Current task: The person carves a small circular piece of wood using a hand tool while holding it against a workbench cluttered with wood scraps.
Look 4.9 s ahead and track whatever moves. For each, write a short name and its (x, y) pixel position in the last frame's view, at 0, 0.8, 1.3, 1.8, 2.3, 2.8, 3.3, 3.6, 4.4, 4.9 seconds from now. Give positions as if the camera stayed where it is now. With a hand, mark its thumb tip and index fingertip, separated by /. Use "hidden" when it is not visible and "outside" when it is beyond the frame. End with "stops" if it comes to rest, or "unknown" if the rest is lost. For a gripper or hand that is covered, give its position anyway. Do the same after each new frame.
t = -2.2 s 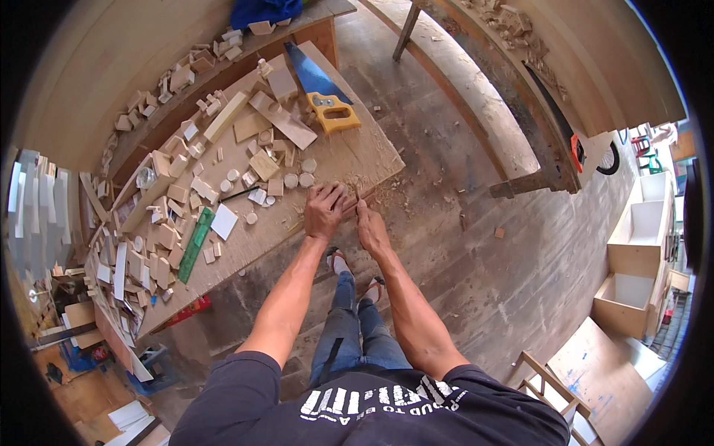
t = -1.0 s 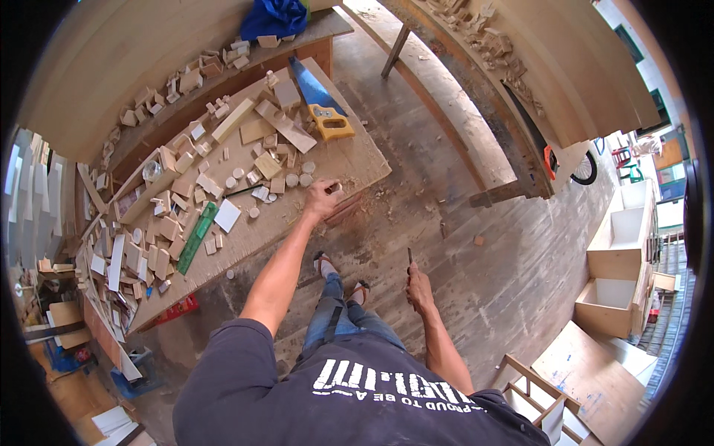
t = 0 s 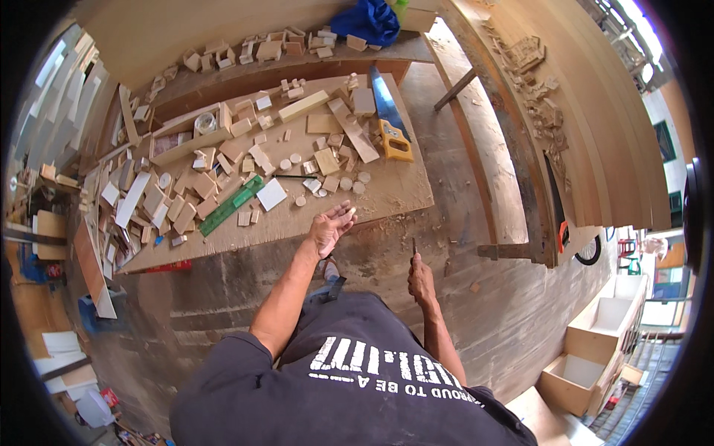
thin metal hand file: (414, 248) (442, 221) (446, 210) (452, 224) (445, 283) (444, 296) (407, 268) (387, 218) stops
small round wooden disc: (350, 211) (330, 202) (322, 201) stops
small round wooden disc: (358, 187) (358, 187) (358, 187) (357, 186) (340, 215) (397, 193) (379, 202) (379, 205) stops
left hand: (348, 213)/(349, 204) (319, 212)/(312, 207) (325, 204)/(316, 193) (362, 196)/(356, 187) (336, 225)/(339, 214) (391, 203)/(398, 196) (372, 211)/(376, 199) (371, 213)/(378, 206) (371, 219)/(379, 213) (375, 219)/(380, 212)
right hand: (418, 253)/(412, 272) (444, 225)/(441, 245) (449, 215)/(449, 235) (455, 229)/(452, 247) (446, 288)/(436, 303) (444, 301)/(432, 316) (409, 276)/(399, 289) (392, 225)/(381, 238) (385, 225)/(376, 236) (385, 226)/(377, 235)

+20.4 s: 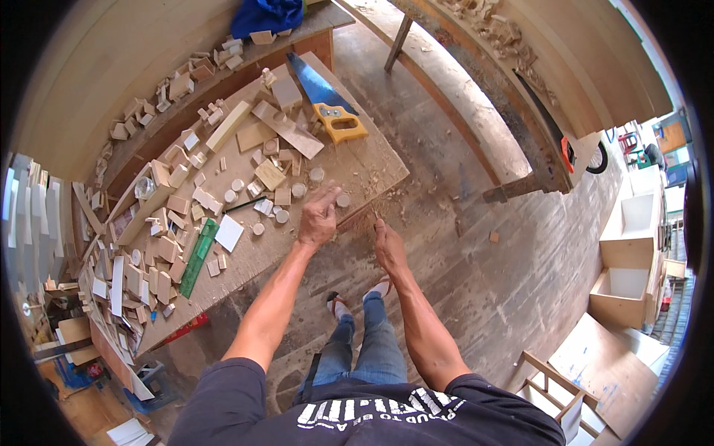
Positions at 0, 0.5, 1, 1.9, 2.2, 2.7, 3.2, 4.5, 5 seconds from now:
thin metal hand file: (376, 215) (358, 208) (354, 206) (361, 210) (354, 206) (353, 206) (361, 212) (352, 210) (352, 207)
right hand: (379, 220)/(376, 233) (365, 214)/(364, 232) (359, 211)/(357, 232) (368, 214)/(358, 243) (360, 213)/(350, 231) (358, 211)/(348, 226) (367, 216)/(362, 237) (356, 218)/(354, 234) (356, 215)/(349, 225)

